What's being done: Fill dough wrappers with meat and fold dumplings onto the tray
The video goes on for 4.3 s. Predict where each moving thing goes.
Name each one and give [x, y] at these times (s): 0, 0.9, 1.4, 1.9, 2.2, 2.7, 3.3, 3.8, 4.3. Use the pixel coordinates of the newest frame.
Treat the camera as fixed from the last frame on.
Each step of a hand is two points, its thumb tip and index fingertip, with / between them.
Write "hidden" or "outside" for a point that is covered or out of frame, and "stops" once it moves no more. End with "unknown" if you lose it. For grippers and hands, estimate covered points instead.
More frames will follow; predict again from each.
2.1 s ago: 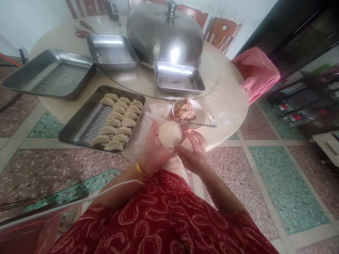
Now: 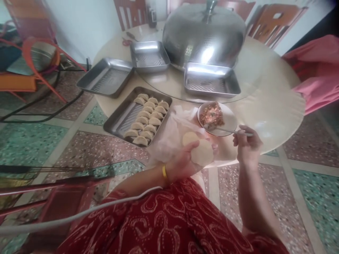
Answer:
metal fork: [231, 132] [233, 128] [229, 128] [228, 130] [222, 128] [237, 130] [226, 134] [234, 133] [234, 130]
right hand: [240, 129]/[239, 127] [244, 138]/[238, 135] [232, 133]/[226, 131] [232, 137]/[228, 134] [224, 131]/[217, 130] [245, 135]/[239, 133] [230, 139]/[221, 140] [238, 136]/[232, 136] [241, 138]/[233, 139]

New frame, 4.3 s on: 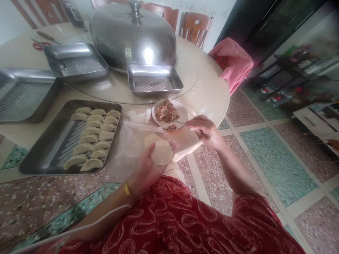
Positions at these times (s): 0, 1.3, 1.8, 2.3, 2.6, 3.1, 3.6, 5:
round dough wrapper: [162, 152] [165, 146] [160, 144] [163, 143] [164, 142] [164, 143] [165, 145] [166, 147]
metal fork: [183, 123] [181, 137] [186, 152] [181, 160] [181, 156] [180, 157] [192, 153] [188, 126]
left hand: [157, 142]/[167, 138] [155, 134]/[170, 133] [150, 135]/[163, 129] [151, 133]/[166, 130] [153, 134]/[168, 131] [153, 133]/[170, 130] [156, 134]/[170, 133] [158, 135]/[173, 135]
right hand: [191, 128]/[185, 131] [200, 133]/[194, 135] [214, 163]/[208, 161] [199, 173]/[190, 171] [200, 169]/[192, 166] [198, 171]/[189, 167] [219, 165]/[212, 167] [202, 127]/[197, 127]

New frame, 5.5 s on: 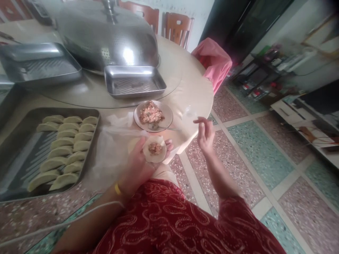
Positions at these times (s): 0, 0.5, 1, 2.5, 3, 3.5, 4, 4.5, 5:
round dough wrapper: [155, 149] [157, 149] [160, 153] [153, 150] [151, 144] [155, 142] [154, 144] [151, 140] [152, 141]
left hand: [147, 137]/[162, 136] [149, 136]/[165, 136] [150, 136]/[169, 137] [136, 135]/[163, 135] [134, 131]/[159, 128] [138, 129]/[158, 125] [144, 130]/[163, 124] [134, 131]/[157, 123] [132, 130]/[154, 122]
right hand: [201, 124]/[194, 120] [193, 111]/[186, 112] [181, 143]/[161, 138] [175, 162]/[164, 148] [192, 138]/[179, 131] [198, 111]/[191, 109] [154, 156]/[143, 145] [153, 172]/[141, 157] [160, 173]/[148, 164]

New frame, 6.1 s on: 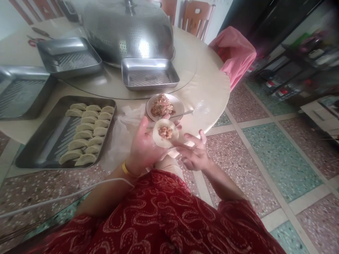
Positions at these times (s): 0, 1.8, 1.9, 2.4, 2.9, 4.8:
left hand: [148, 117]/[170, 115] [153, 116]/[175, 117] stops
right hand: [178, 156]/[173, 151] [180, 152]/[177, 154] [180, 152]/[178, 153] [209, 116]/[206, 107] [206, 109]/[200, 106] [172, 154]/[166, 156]

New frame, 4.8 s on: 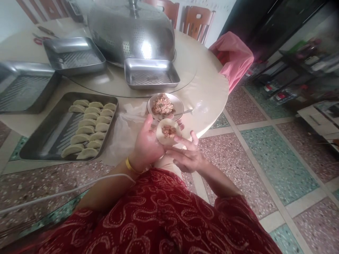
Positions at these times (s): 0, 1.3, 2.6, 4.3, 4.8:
round dough wrapper: [168, 132] [172, 136] [165, 138] [162, 142] [162, 140]
left hand: [153, 115]/[176, 115] [156, 112]/[182, 116] [174, 142]/[178, 138] [158, 136]/[161, 125] [159, 140]/[159, 141]
right hand: [171, 151]/[165, 152] [181, 145]/[181, 142] [164, 153]/[163, 157] [166, 140]/[160, 139] [167, 137]/[164, 137]

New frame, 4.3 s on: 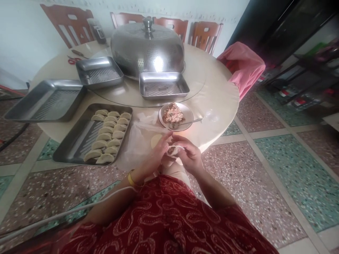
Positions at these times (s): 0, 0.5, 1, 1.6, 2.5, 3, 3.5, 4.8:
round dough wrapper: [173, 150] [173, 148] [168, 149] [169, 152] [165, 152] [163, 153] [161, 153] [156, 149]
left hand: [170, 145]/[172, 134] [171, 149]/[170, 149] [167, 146]/[167, 147] [166, 148]/[165, 150] [162, 151]/[164, 154] [160, 151]/[158, 154] [160, 152]/[159, 154] [163, 150]/[162, 141]
right hand: [177, 148]/[171, 148] [178, 145]/[175, 146] [174, 148]/[172, 147] [171, 150]/[170, 150] [167, 151]/[162, 149] [168, 151]/[164, 150] [165, 152]/[161, 153] [161, 144]/[153, 141]

